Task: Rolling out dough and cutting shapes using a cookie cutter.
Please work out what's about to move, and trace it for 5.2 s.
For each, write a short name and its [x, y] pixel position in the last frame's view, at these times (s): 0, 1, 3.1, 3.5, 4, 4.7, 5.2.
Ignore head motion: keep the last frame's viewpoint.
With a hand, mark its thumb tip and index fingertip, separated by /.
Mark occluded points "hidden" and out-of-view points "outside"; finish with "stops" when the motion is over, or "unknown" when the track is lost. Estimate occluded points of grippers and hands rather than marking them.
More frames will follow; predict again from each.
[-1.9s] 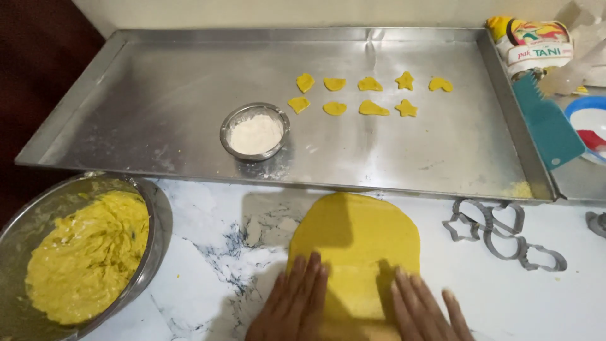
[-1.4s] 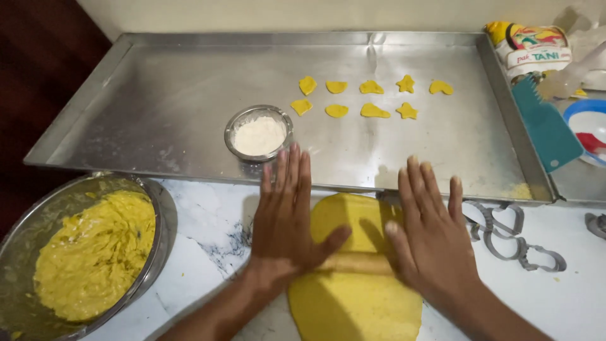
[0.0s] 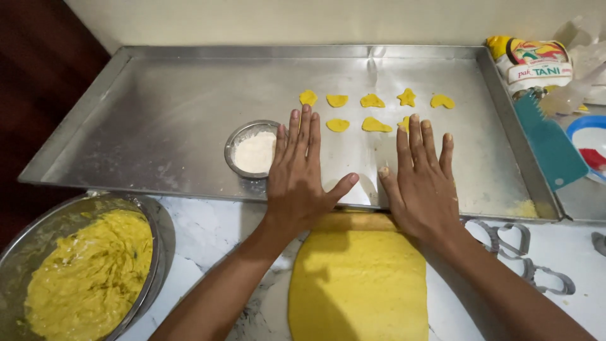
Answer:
wooden rolling pin: [355, 222] [367, 252] outside [364, 234] [361, 228] [364, 268] [369, 335]
left hand: [359, 178]/[312, 114] [367, 244]/[322, 171] outside/[303, 335] [319, 241]/[315, 217] [330, 204]/[310, 171] [353, 264]/[323, 196] outside/[324, 302]
right hand: [384, 172]/[407, 129] [388, 247]/[396, 189] outside/[452, 339] [421, 260]/[408, 227] [412, 203]/[408, 180] [390, 257]/[404, 203] outside/[413, 323]

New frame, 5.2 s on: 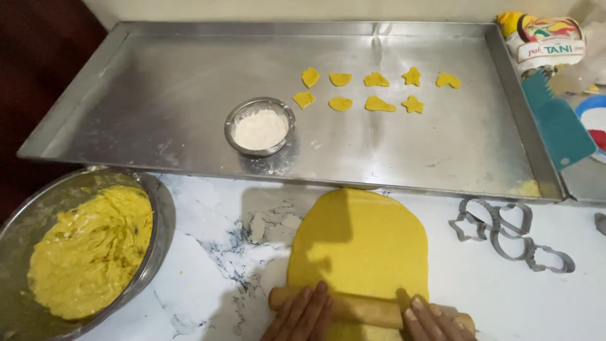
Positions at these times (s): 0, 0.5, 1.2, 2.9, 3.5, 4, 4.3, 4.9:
wooden rolling pin: [369, 312] [370, 232] [363, 226] outside [368, 284] [362, 269] [361, 259] [355, 221]
left hand: [329, 321]/[326, 278] [375, 231]/[326, 149] [370, 218]/[319, 140] [323, 327]/[320, 300] [366, 265]/[323, 178] [371, 249]/[327, 156] [361, 232]/[316, 156] [360, 180]/[311, 112]
right hand: [406, 320]/[412, 302] [394, 206]/[409, 160] [393, 203]/[415, 156] [422, 331]/[416, 322] [399, 260]/[413, 204] [395, 233]/[416, 181] [397, 239]/[416, 187] [397, 173]/[422, 126]

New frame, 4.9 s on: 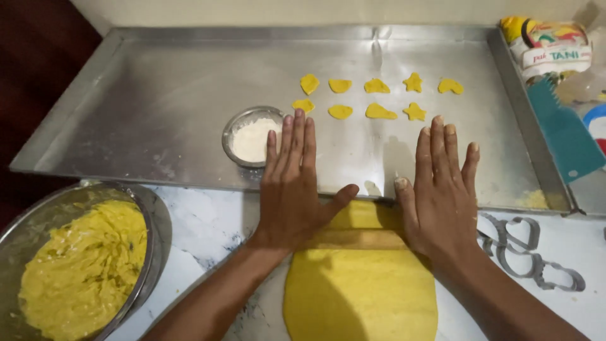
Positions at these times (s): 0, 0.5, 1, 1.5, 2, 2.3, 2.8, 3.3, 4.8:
wooden rolling pin: [355, 239] [354, 253] [358, 243] [349, 225] [359, 288] [355, 254] [365, 329] [365, 315] outside
left hand: [360, 195]/[307, 123] [370, 264]/[335, 161] [361, 224]/[316, 144] [359, 183]/[314, 114] [360, 265]/[314, 188] [353, 191]/[305, 127] outside/[324, 276] [364, 328]/[319, 236] [324, 335]/[324, 317]
right hand: [399, 187]/[425, 137] [388, 226]/[409, 172] [391, 211]/[411, 161] [386, 189]/[409, 140] [402, 278]/[406, 221] [400, 194]/[413, 150] outside/[417, 305] [402, 333]/[413, 268] [442, 335]/[427, 304]

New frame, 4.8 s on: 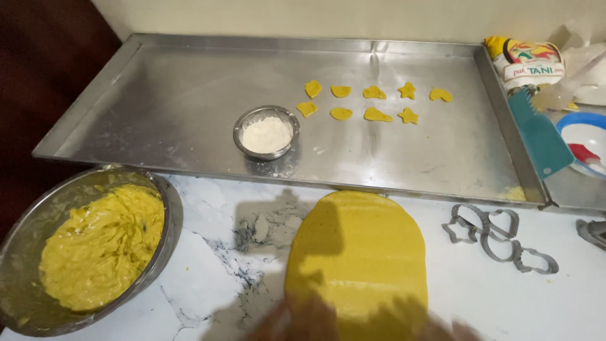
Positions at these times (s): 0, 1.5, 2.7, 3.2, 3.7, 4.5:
wooden rolling pin: [360, 332] [361, 226] [358, 337] [360, 321] [361, 306] [365, 228]
left hand: [326, 313]/[326, 296] [367, 199]/[330, 134] [341, 324]/[317, 257] unknown
right hand: [434, 313]/[420, 284] [385, 181]/[402, 140] [398, 327]/[399, 278] unknown

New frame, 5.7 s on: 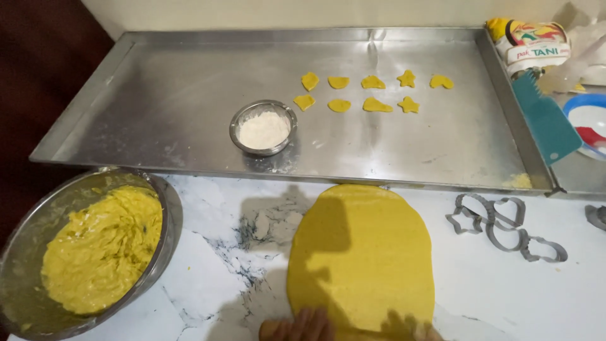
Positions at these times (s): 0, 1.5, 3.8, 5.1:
wooden rolling pin: [352, 336] hidden [368, 170] [368, 170]

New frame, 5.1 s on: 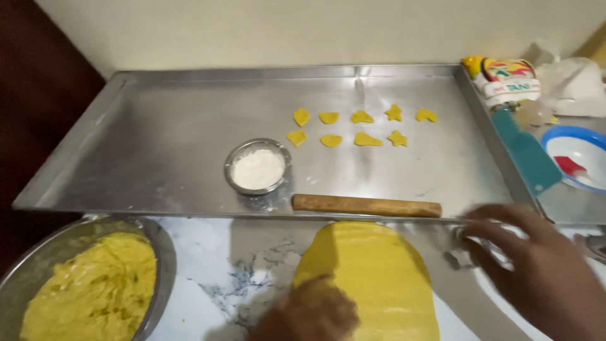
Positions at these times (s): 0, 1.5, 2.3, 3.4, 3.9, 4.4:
scalloped oblong metal cookie cutter: hidden [241, 163] [229, 164] [324, 237] [355, 280] [359, 278]
right hand: [471, 249]/[468, 231] [257, 160]/[252, 157] [246, 161]/[242, 157] [349, 249]/[345, 231] [368, 296]/[378, 277] [371, 298]/[376, 266]

